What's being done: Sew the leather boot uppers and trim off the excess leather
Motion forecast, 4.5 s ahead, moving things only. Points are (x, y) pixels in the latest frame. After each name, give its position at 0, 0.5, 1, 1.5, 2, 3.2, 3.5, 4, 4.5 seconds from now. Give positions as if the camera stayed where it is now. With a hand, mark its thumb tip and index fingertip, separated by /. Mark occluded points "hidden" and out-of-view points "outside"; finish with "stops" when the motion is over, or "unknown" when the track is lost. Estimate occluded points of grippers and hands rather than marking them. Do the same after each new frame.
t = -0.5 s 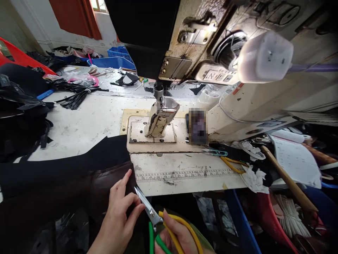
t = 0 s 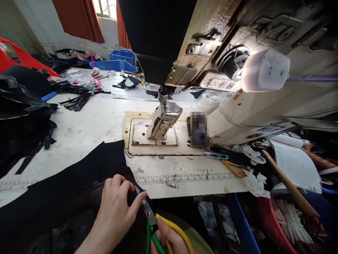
scissors with yellow and green handles: (152, 220) (160, 213) (154, 215) (153, 217) (149, 215) (148, 196) (152, 190) (167, 170) (160, 164)
dark brown leather boot upper with black lining: (87, 198) (87, 196) (88, 193) (88, 189) (92, 189) (90, 192) (95, 188) (111, 193) (110, 197)
left hand: (140, 190)/(132, 193) (130, 187)/(132, 189) (135, 185)/(133, 192) (134, 185)/(133, 190) (135, 190)/(135, 199) (129, 211)/(127, 223) (123, 203)/(122, 208) (131, 173)/(133, 172) (130, 172)/(132, 177)
right hand: (160, 213)/outside (167, 196)/(172, 249) (161, 207)/(159, 251) (159, 210)/(157, 249) (159, 203)/(152, 252) (156, 187)/(154, 230) (159, 184)/(161, 223) (180, 170)/(179, 168) (173, 161)/(172, 158)

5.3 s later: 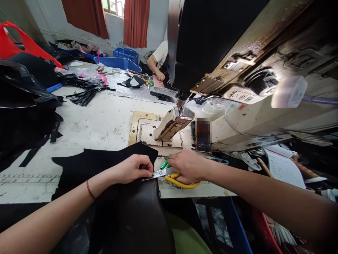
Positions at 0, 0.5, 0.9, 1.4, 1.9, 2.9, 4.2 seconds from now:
scissors with yellow and green handles: (165, 173) (155, 175) (152, 177) (149, 177) (145, 177) (139, 174) (128, 172)
dark brown leather boot upper with black lining: (129, 201) (127, 195) (123, 194) (122, 192) (118, 193) (110, 192) (110, 189)
left hand: (152, 174)/(150, 175) (150, 168)/(147, 169) (146, 161)/(143, 164) (143, 156)/(141, 158) (140, 152)/(139, 154) (132, 145)/(132, 147) (70, 185)/(64, 158)
right hand: (176, 174)/(175, 169) (165, 178)/(166, 172) (164, 178)/(162, 173) (161, 178)/(159, 172) (159, 176)/(155, 171) (151, 170)/(148, 167) (143, 171)/(140, 168)

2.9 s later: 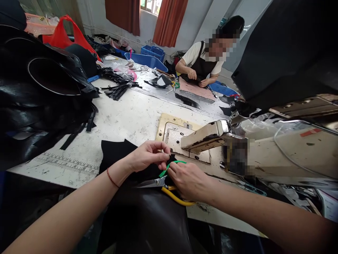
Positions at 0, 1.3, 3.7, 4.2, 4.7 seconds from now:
scissors with yellow and green handles: (162, 182) (151, 177) (166, 140) (169, 180) (172, 221)
dark brown leather boot upper with black lining: (145, 203) (138, 195) (150, 187) (151, 178) (152, 171)
left hand: (173, 155)/(167, 156) (103, 182)/(99, 151) (129, 170)/(125, 165) unknown
right hand: (176, 182)/(173, 177) (168, 180)/(164, 176) (188, 146)/(181, 142) unknown

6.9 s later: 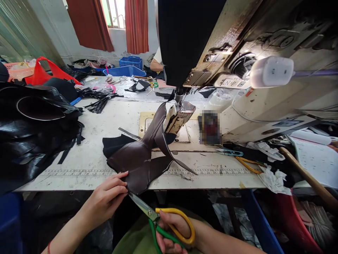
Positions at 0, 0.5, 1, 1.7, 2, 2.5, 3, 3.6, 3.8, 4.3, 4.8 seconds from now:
scissors with yellow and green handles: (153, 216) (150, 216) (144, 217) (143, 205) (144, 210) (144, 215) (146, 211) (143, 205) (138, 202) (125, 201) (131, 203)
dark brown leather boot upper with black lining: (136, 161) (136, 160) (138, 160) (141, 156) (140, 157) (142, 158) (143, 160) (142, 159) (140, 160) (128, 162) (125, 162)
left hand: (122, 191)/(128, 194) (120, 191)/(125, 195) (123, 196)/(129, 199) (136, 186)/(126, 197) (136, 186)/(128, 200) (128, 190)/(129, 197) (125, 201)/(125, 211) (116, 215)/(114, 227) (114, 217)/(112, 227) (102, 223)/(101, 239) (95, 189)/(101, 203)
right hand: (163, 209)/(166, 251) (154, 207)/(158, 250) (149, 208)/outside (149, 204)/(147, 243) (140, 220)/(148, 244) (152, 210)/(145, 252) (151, 205)/(145, 249) (147, 197)/(151, 240) (140, 193)/(148, 236) (128, 193)/(137, 230) (139, 188)/(139, 231)

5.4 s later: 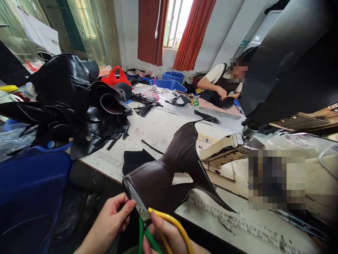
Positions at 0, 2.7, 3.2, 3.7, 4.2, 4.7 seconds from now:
scissors with yellow and green handles: (145, 214) hidden hidden hidden outside outside
dark brown leather boot upper with black lining: (161, 176) hidden (172, 172) (177, 172) (179, 175) (177, 172)

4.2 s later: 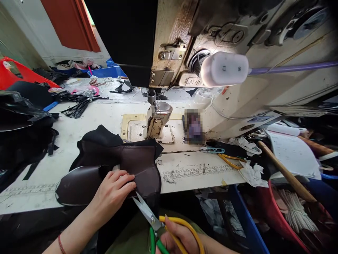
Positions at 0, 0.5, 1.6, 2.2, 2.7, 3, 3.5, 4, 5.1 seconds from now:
scissors with yellow and green handles: (156, 224) (158, 225) hidden (150, 224) (154, 217) (155, 213) (163, 212) (173, 210) (155, 225)
dark brown leather boot upper with black lining: (119, 164) (118, 162) (120, 163) (122, 169) (124, 169) (125, 171) (126, 175) (127, 177) (128, 179)
left hand: (130, 184)/(134, 186) (131, 185)/(135, 184) (136, 189)/(134, 192) (131, 200)/(132, 209) (131, 208)/(131, 219) (130, 214)/(129, 227) (123, 226)/(122, 240) (125, 217)/(124, 230) (126, 208)/(129, 212)
right hand: (166, 207)/outside (169, 215)/outside unknown

